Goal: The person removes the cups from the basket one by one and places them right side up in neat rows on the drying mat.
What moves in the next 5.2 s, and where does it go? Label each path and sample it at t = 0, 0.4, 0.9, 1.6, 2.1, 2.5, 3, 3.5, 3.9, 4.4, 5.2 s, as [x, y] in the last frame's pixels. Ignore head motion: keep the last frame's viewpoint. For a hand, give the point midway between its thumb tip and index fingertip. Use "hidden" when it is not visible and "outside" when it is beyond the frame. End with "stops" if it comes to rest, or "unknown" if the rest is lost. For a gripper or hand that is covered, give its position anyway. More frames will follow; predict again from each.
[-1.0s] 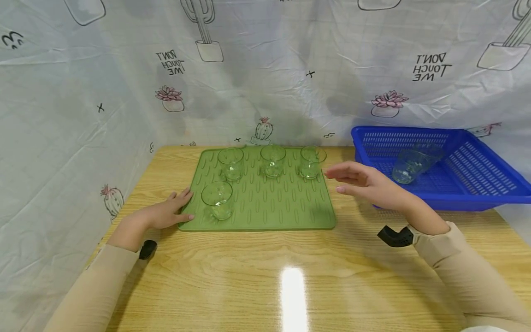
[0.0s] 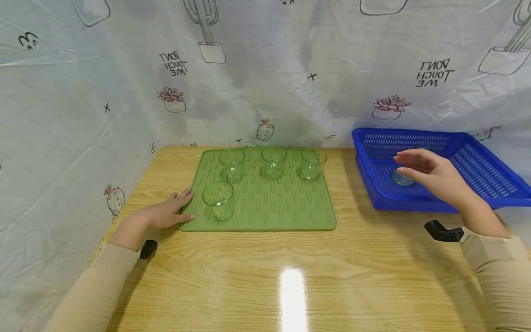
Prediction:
right hand: [399, 163] [408, 160] [419, 156] [426, 164] [419, 164] [416, 164] [416, 163] [416, 161] [417, 156] [414, 155] [405, 153]

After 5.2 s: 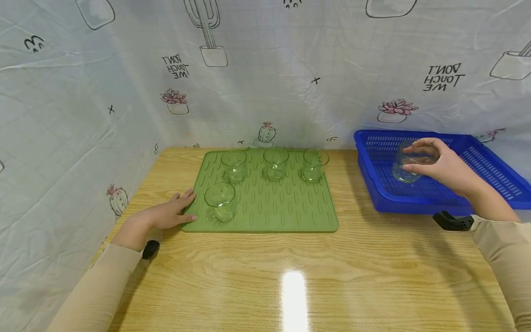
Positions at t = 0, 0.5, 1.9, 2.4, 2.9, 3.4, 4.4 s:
clear glass cup: [412, 163] [400, 160] [338, 165] [319, 170] [300, 178] [284, 188] [277, 201]
right hand: [407, 154] [396, 153] [332, 163] [313, 166] [291, 177] [275, 189] [269, 200]

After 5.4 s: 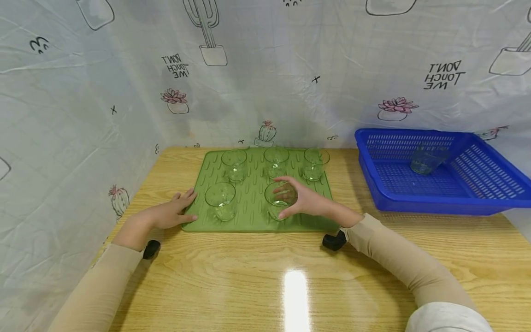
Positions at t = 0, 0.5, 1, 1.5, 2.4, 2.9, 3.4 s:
right hand: [274, 197] [286, 195] [309, 192] [337, 169] [398, 121] [416, 114] [436, 125]

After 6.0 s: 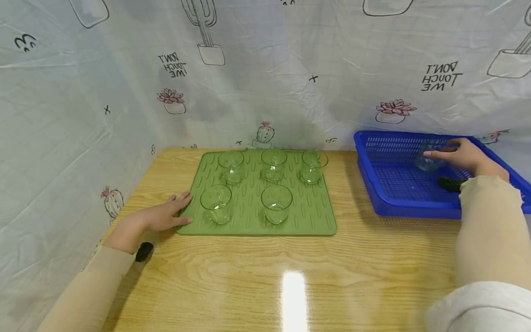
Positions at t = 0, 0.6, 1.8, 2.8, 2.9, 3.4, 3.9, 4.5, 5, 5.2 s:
clear glass cup: hidden [430, 147] [421, 146] [393, 151] [388, 153] [366, 161] [346, 174] [331, 188] [325, 199] [324, 201]

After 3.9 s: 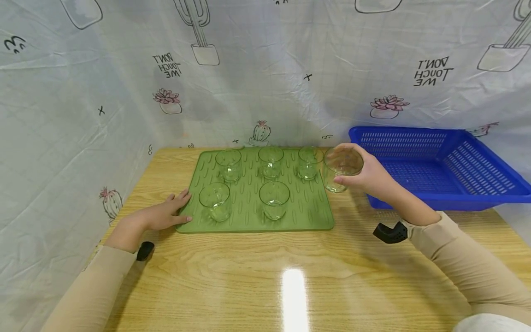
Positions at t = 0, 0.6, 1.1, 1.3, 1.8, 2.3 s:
clear glass cup: [341, 169] [327, 184] [322, 194] [320, 196] [317, 199] [316, 201]
right hand: [331, 164] [318, 182] [313, 192] [312, 196] [309, 199] [310, 201]

